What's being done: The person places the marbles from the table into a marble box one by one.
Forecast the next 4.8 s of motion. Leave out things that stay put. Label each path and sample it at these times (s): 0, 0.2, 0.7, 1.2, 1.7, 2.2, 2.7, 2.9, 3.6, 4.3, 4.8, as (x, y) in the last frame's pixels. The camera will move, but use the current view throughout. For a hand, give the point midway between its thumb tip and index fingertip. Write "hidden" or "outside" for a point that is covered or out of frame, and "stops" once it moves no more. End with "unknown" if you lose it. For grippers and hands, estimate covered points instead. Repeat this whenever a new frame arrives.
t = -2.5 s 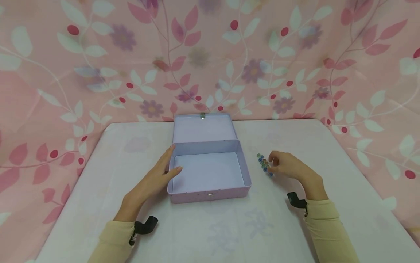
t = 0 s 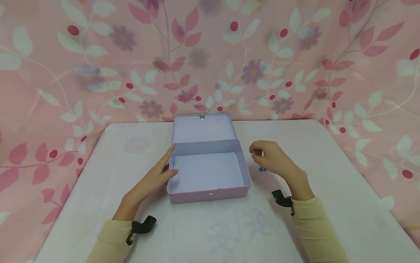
blue glass marble: (253, 154) (246, 154) (226, 162) (222, 169) (222, 171) (221, 173) stops
right hand: (251, 156) (244, 156) (223, 165) (219, 173) (221, 177) (214, 171) (234, 155) (242, 150) (265, 160) (267, 162) (268, 158)

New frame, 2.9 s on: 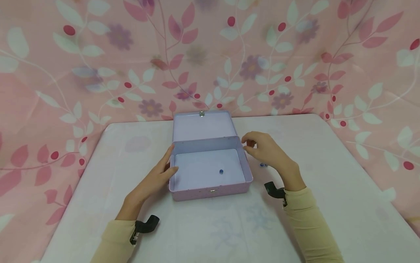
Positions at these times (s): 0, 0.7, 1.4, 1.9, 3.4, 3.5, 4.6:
amber glass marble: (266, 158) (266, 158) (266, 157) (267, 156) (229, 161) (228, 163) hidden
right hand: (243, 146) (266, 156) (268, 158) (268, 154) (226, 163) (224, 165) (225, 172)

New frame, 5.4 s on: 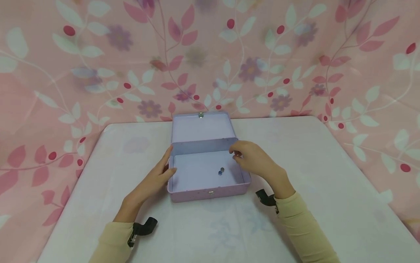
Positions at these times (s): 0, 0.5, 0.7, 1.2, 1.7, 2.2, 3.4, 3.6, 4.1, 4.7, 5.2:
green glass marble: hidden hidden hidden (270, 163) (269, 162) (267, 159) (237, 155) (231, 160) (226, 166) (225, 169) (224, 172)
right hand: (232, 157) (251, 150) (260, 153) (269, 162) (269, 162) (268, 158) (234, 158) (228, 162) (223, 168) stops

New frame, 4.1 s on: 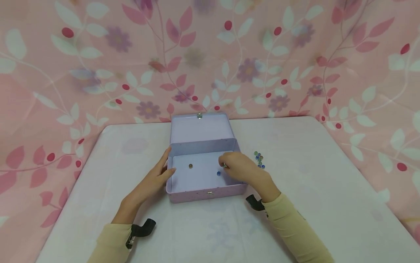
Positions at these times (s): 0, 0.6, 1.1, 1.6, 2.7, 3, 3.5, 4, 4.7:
dark blue glass marble: (263, 167) (263, 167) (263, 167) (263, 167) (263, 167) (263, 167) (262, 166) (260, 162) (257, 155)
right hand: (221, 168) (223, 172) (222, 170) (223, 165) (261, 162) (264, 165) (264, 165) (264, 164) (256, 154)

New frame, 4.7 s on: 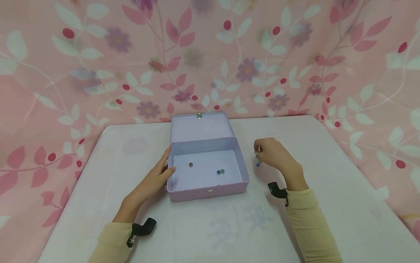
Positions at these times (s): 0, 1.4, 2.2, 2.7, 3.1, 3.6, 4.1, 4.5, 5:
dark blue glass marble: (257, 153) (226, 166) (224, 165) stops
right hand: (256, 153) (222, 168) (225, 169) (224, 168) (228, 161) (240, 152) (254, 155) (259, 162) (258, 164)

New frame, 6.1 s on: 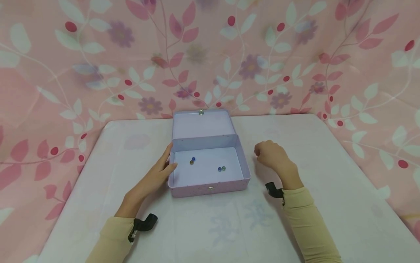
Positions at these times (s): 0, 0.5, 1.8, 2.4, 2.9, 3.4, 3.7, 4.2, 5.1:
blue glass marble: hidden (256, 147) (228, 163) (224, 161) (220, 158) stops
right hand: (258, 156) (252, 149) (225, 165) (226, 166) (228, 158) (246, 146) (255, 150) (258, 155) (256, 150)

